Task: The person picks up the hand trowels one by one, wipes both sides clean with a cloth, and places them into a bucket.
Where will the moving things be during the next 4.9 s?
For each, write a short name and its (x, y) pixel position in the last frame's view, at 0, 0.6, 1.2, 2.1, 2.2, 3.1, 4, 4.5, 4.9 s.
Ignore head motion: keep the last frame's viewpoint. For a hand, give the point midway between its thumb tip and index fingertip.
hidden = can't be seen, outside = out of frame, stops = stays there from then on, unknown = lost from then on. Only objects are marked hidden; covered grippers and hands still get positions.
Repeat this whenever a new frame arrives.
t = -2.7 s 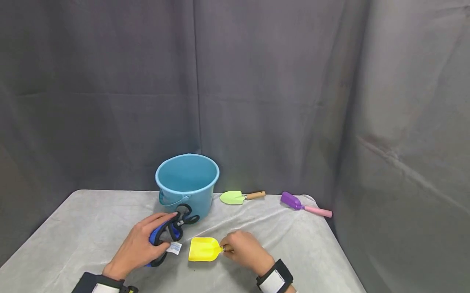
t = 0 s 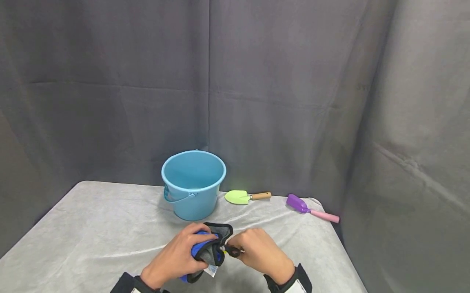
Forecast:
blue and gray cloth: (206, 249) (197, 247) (193, 243) (171, 224) (169, 219) (196, 230) (213, 246) stops
yellow trowel with wooden handle: (223, 247) (232, 243) (234, 239) (228, 235) (227, 235) (219, 246) (227, 245) stops
left hand: (216, 245) (210, 241) (208, 238) (184, 217) (183, 213) (204, 222) (220, 242) (217, 244) (217, 244)
right hand: (239, 247) (239, 241) (242, 237) (237, 233) (236, 233) (227, 243) (236, 242) stops

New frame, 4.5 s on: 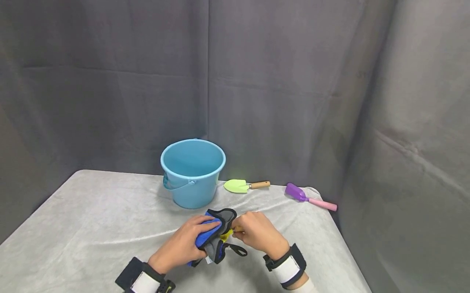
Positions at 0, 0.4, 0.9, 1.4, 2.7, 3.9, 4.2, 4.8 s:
blue and gray cloth: (211, 235) (211, 235) (210, 234) (208, 232) (203, 229) (183, 220) (182, 213) (196, 222)
yellow trowel with wooden handle: (228, 234) (229, 234) (231, 232) (234, 227) (236, 222) (232, 219) (231, 220) (229, 227)
left hand: (217, 232) (217, 232) (214, 231) (211, 229) (207, 226) (190, 213) (190, 206) (205, 215)
right hand: (236, 230) (236, 230) (238, 228) (240, 223) (242, 220) (240, 220) (239, 220) (235, 225)

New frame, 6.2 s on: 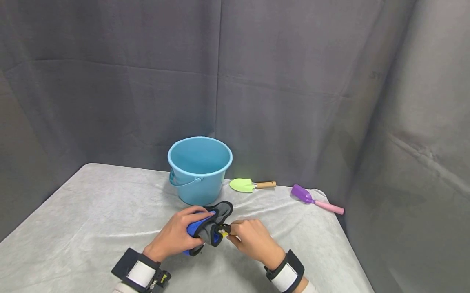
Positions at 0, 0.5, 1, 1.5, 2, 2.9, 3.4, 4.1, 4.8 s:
blue and gray cloth: (207, 226) (208, 229) (207, 229) (203, 229) (197, 225) (189, 221) (191, 213) (217, 224) (216, 230)
yellow trowel with wooden handle: (225, 233) (227, 231) (232, 228) (234, 225) (235, 223) (235, 220) (234, 222) (237, 225) (238, 225)
left hand: (214, 223) (213, 228) (210, 227) (207, 225) (203, 222) (195, 217) (201, 212) (219, 225) (217, 231)
right hand: (233, 233) (234, 230) (239, 228) (242, 226) (241, 224) (244, 220) (241, 222) (241, 226) (245, 224)

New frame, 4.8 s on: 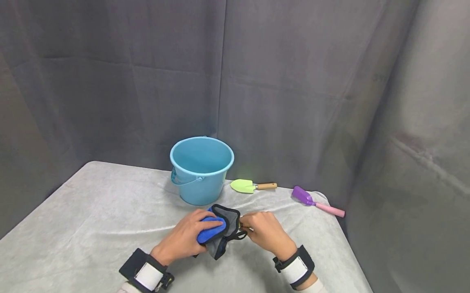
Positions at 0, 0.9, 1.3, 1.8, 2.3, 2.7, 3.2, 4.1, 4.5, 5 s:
blue and gray cloth: (217, 230) (206, 225) (197, 220) (193, 214) (207, 214) (220, 225) (220, 232) (215, 228) (208, 221) (198, 222)
yellow trowel with wooden handle: (238, 225) (239, 218) (239, 215) (239, 216) (236, 221) (240, 227) (238, 227) (241, 220) (243, 215) (247, 201)
left hand: (217, 230) (207, 225) (200, 219) (197, 212) (210, 215) (222, 226) (222, 233) (216, 228) (211, 221) (206, 214)
right hand: (245, 224) (244, 218) (246, 215) (246, 216) (242, 222) (242, 225) (245, 226) (245, 219) (246, 214) (252, 204)

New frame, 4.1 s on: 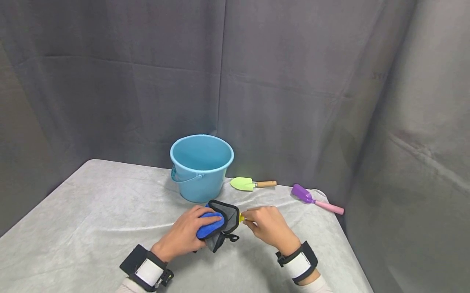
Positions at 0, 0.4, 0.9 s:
blue and gray cloth: (216, 225) (208, 219) (198, 220)
yellow trowel with wooden handle: (241, 217) (243, 213) (247, 198)
left hand: (216, 225) (211, 219) (206, 212)
right hand: (245, 216) (247, 211) (252, 202)

